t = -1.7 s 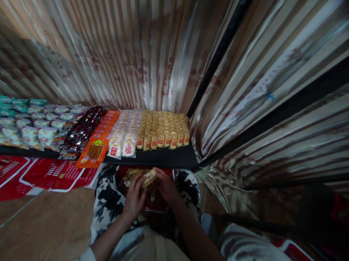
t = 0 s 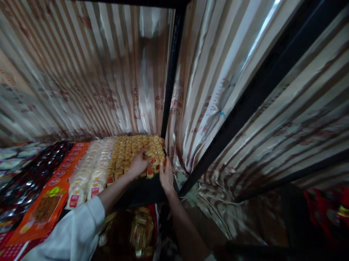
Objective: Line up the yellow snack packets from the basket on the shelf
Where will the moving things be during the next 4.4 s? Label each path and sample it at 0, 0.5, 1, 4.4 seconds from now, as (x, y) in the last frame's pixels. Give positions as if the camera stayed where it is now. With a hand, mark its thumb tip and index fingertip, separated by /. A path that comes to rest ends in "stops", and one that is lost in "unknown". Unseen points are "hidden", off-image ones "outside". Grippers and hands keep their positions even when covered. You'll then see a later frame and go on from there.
yellow snack packet: (152, 158) (163, 139) (164, 139) hidden
left hand: (151, 157)/(149, 152) (163, 140)/(163, 137) (164, 143)/(166, 141) (121, 245)/(123, 241)
right hand: (162, 164)/(167, 157) (161, 165)/(164, 158) (162, 165)/(164, 158) (117, 234)/(117, 232)

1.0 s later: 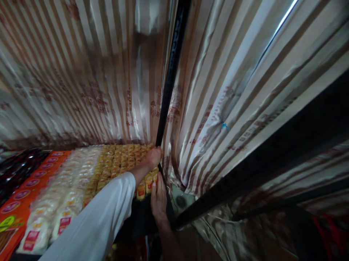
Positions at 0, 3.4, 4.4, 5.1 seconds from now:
yellow snack packet: hidden hidden (104, 255) (152, 157)
left hand: (159, 155)/(161, 152) outside (104, 251)/(105, 239) (150, 158)/(150, 154)
right hand: (155, 184)/(158, 174) outside (143, 221)/(145, 205) (155, 186)/(158, 175)

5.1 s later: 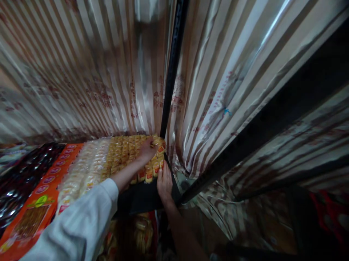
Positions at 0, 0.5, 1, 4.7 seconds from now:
yellow snack packet: (158, 145) (164, 143) (165, 143) hidden
left hand: (156, 146)/(156, 142) (164, 144)/(164, 142) (164, 146)/(165, 146) (106, 249)/(109, 246)
right hand: (162, 170)/(164, 162) (162, 170)/(164, 162) (162, 170)/(164, 162) (113, 235)/(114, 229)

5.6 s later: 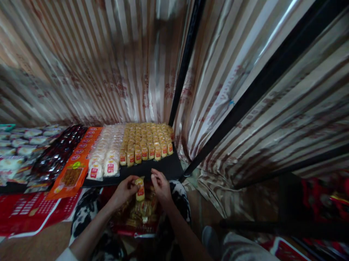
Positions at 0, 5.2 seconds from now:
left hand: (142, 186)/(140, 182) (122, 206)/(123, 201)
right hand: (153, 176)/(151, 170) (133, 196)/(135, 194)

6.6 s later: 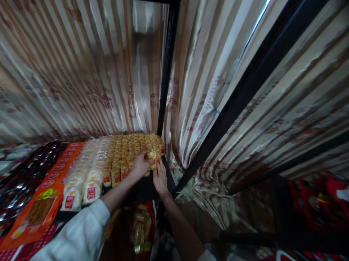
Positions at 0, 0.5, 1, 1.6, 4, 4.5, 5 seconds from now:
yellow snack packet: (152, 159) (162, 147) (163, 149) (162, 149) hidden hidden hidden
left hand: (152, 159)/(151, 152) (163, 149)/(163, 145) (164, 152)/(164, 148) (161, 150)/(162, 148) unknown
right hand: (155, 168)/(156, 160) (153, 170)/(155, 162) (153, 171)/(155, 163) (153, 171)/(155, 161) (116, 226)/(113, 223) (117, 221)/(116, 221) unknown

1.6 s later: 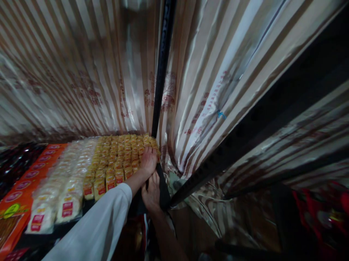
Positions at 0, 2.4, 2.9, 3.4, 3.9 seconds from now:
right hand: (144, 180)/(148, 168) (100, 243)/(97, 239) (101, 236)/(101, 236) unknown

